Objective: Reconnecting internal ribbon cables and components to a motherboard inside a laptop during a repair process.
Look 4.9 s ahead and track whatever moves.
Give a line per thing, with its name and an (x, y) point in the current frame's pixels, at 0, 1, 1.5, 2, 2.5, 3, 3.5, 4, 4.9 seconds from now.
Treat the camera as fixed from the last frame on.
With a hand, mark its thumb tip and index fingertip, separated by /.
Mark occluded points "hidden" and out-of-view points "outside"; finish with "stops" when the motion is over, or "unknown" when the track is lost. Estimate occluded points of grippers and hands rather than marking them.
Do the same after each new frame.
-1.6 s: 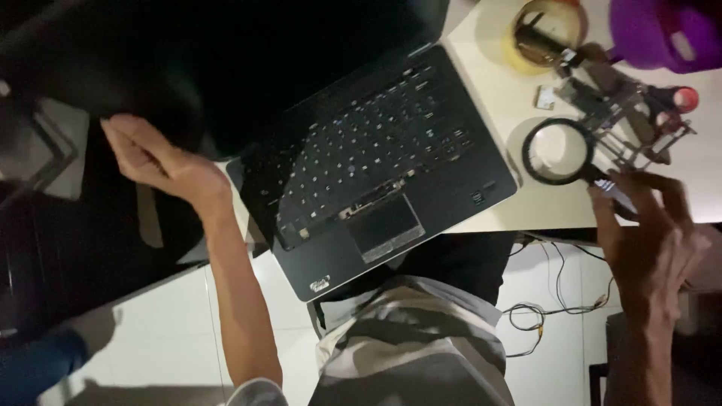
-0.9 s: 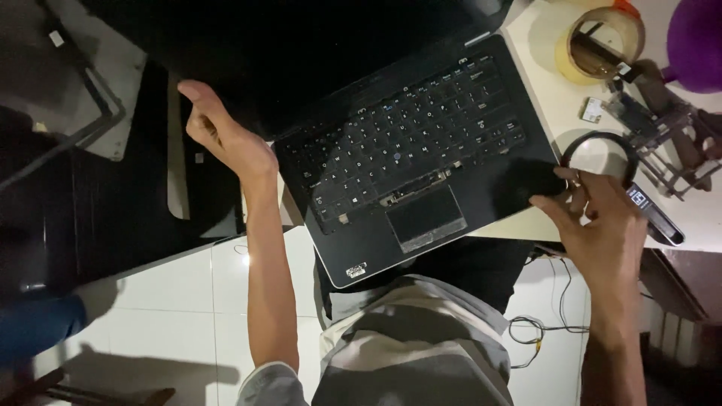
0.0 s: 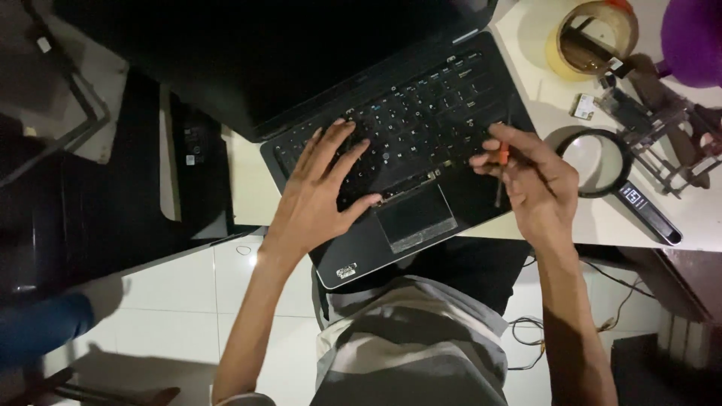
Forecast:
small orange-handled screwdriver: (503, 156) (468, 175) (450, 192) (442, 187) (460, 166) (458, 171) (457, 173) (460, 172) (453, 174)
left hand: (379, 194)/(368, 142) (379, 189)/(376, 174) (379, 188)/(374, 184) (380, 190)/(374, 187) (384, 194)/(370, 180) (384, 190)/(374, 186) stops
right hand: (503, 169)/(494, 134) (454, 179)/(463, 170) (443, 199)/(449, 190) (448, 193)/(437, 190) (468, 172)/(461, 156) (463, 178)/(457, 161) (459, 175)/(461, 166) (460, 171)/(466, 166) (455, 173)/(460, 162)

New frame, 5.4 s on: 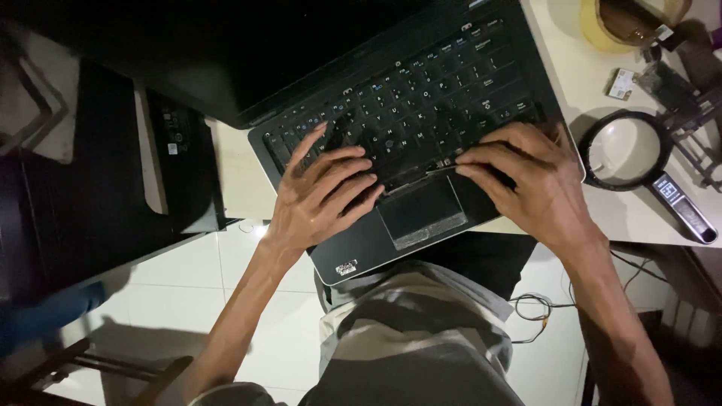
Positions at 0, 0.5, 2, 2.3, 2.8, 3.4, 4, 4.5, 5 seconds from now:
small orange-handled screwdriver: (457, 166) (453, 167) (433, 170) (429, 171) (431, 171) (451, 181) (456, 183) (441, 198) (434, 192)
left hand: (382, 182)/(376, 181) (382, 184)/(376, 181) (398, 184)/(393, 171) (395, 182)/(394, 179) (400, 179)/(393, 177) (415, 172)/(401, 171) stops
right hand: (458, 167)/(462, 155) (454, 168)/(458, 157) (440, 171)/(439, 159) (434, 166)/(435, 158) (437, 166)/(439, 158) (452, 183)/(462, 173) (467, 203)/(470, 179) (442, 216)/(437, 207) (433, 209)/(433, 199)

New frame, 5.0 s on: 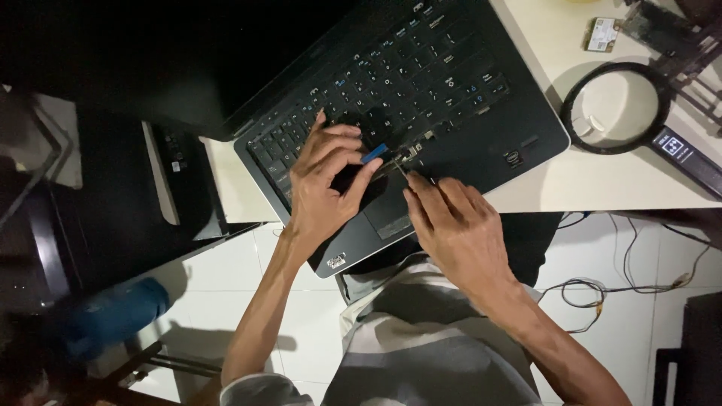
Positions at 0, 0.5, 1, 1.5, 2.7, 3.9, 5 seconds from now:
small orange-handled screwdriver: (407, 178) (408, 175) (429, 174) (427, 167) (428, 168) (440, 157) (437, 164)
left hand: (381, 159)/(368, 164) (381, 162)/(370, 165) (382, 160)/(369, 165) (382, 161)/(368, 167) (403, 148)/(392, 117) (407, 143)/(392, 91) (408, 142)/(394, 94)
right hand: (408, 195)/(406, 186) (408, 190)/(407, 183) (433, 188)/(429, 181) (431, 184)/(423, 179) (431, 187)/(427, 179) (445, 179)/(447, 161) (445, 186)/(443, 167)

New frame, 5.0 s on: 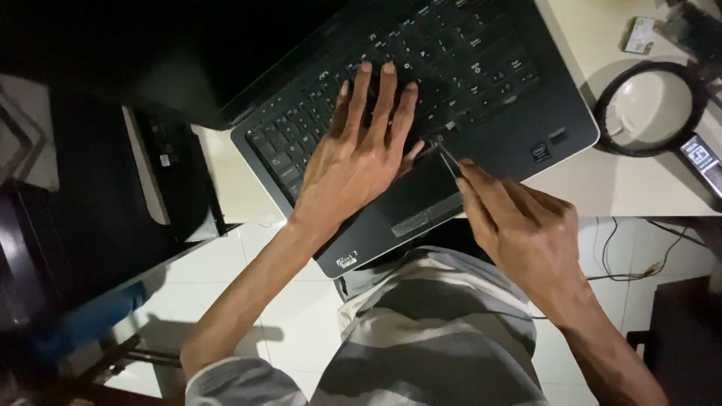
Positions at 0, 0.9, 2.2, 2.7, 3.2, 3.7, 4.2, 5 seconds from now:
black magnifying glass: (670, 129) (670, 129) (670, 129) (670, 129) (670, 129) (670, 129) (683, 133) (486, 203)
small orange-handled screwdriver: (457, 165) (447, 164) (461, 164) (430, 176) (412, 188) (665, 181) (622, 209) (556, 252)
left hand: (424, 139)/(413, 86) (421, 139)/(415, 87) (427, 139)/(406, 84) (389, 163)/(378, 160) (391, 160)/(379, 163) (387, 155)/(362, 158) (380, 157)/(358, 161) (385, 154)/(363, 158)
right hand: (464, 187)/(464, 168) (451, 185)/(457, 172) (467, 182)/(472, 164) (440, 189)/(437, 172) (419, 198)/(416, 182) (652, 173)/(652, 160) (700, 173)/outside (521, 225)/(553, 203)

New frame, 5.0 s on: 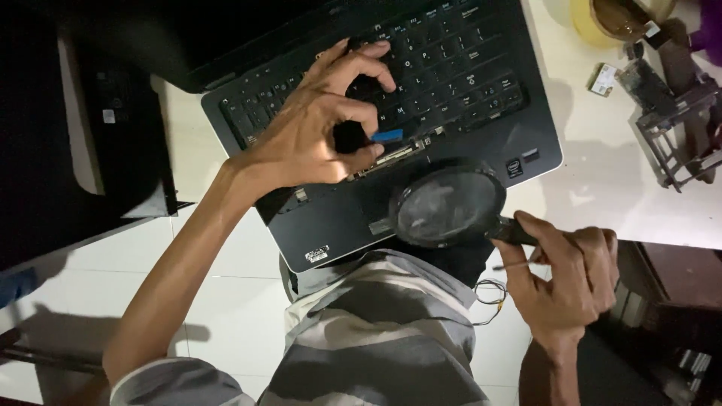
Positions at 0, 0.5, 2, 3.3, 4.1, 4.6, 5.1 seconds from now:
black magnifying glass: (467, 212) (468, 243) (479, 248) (456, 243) (400, 269) (392, 279) (544, 224)
small orange-handled screwdriver: (526, 263) (535, 300) (543, 306) (522, 294) (468, 311) (463, 318) hidden
right hand: (497, 235)/(528, 219) (498, 257)/(534, 249) (535, 244)/(541, 247) (494, 249)/(514, 244) (439, 269)/(462, 256) (433, 280)/(456, 261) (584, 240)/(607, 245)

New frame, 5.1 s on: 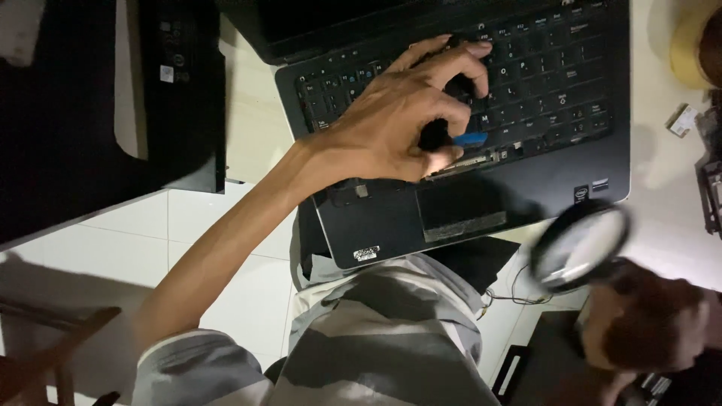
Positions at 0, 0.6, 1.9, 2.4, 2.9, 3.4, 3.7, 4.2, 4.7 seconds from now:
black magnifying glass: (587, 250) (667, 218) (711, 230) stops
small orange-handled screwdriver: hidden hidden (653, 205) (616, 228) (561, 201) (561, 187) (565, 183) (560, 190) (561, 191)
left hand: (459, 152)/(439, 149) (460, 152)/(437, 148) (542, 145)/(584, 52) (527, 140)/(568, 56) (591, 85)/(648, 69) (581, 83)/(624, 96) (593, 83)/(623, 102) (633, 118)/(651, 101) (615, 141)/(634, 101)
right hand: (627, 273)/(648, 281) (661, 247)/(686, 252) (650, 218)/(643, 199) (605, 233)/(602, 214) (551, 212)/(575, 195) (554, 205)/(571, 189) (554, 205)/(580, 182) (558, 207)/(568, 193) (561, 204)/(568, 193)

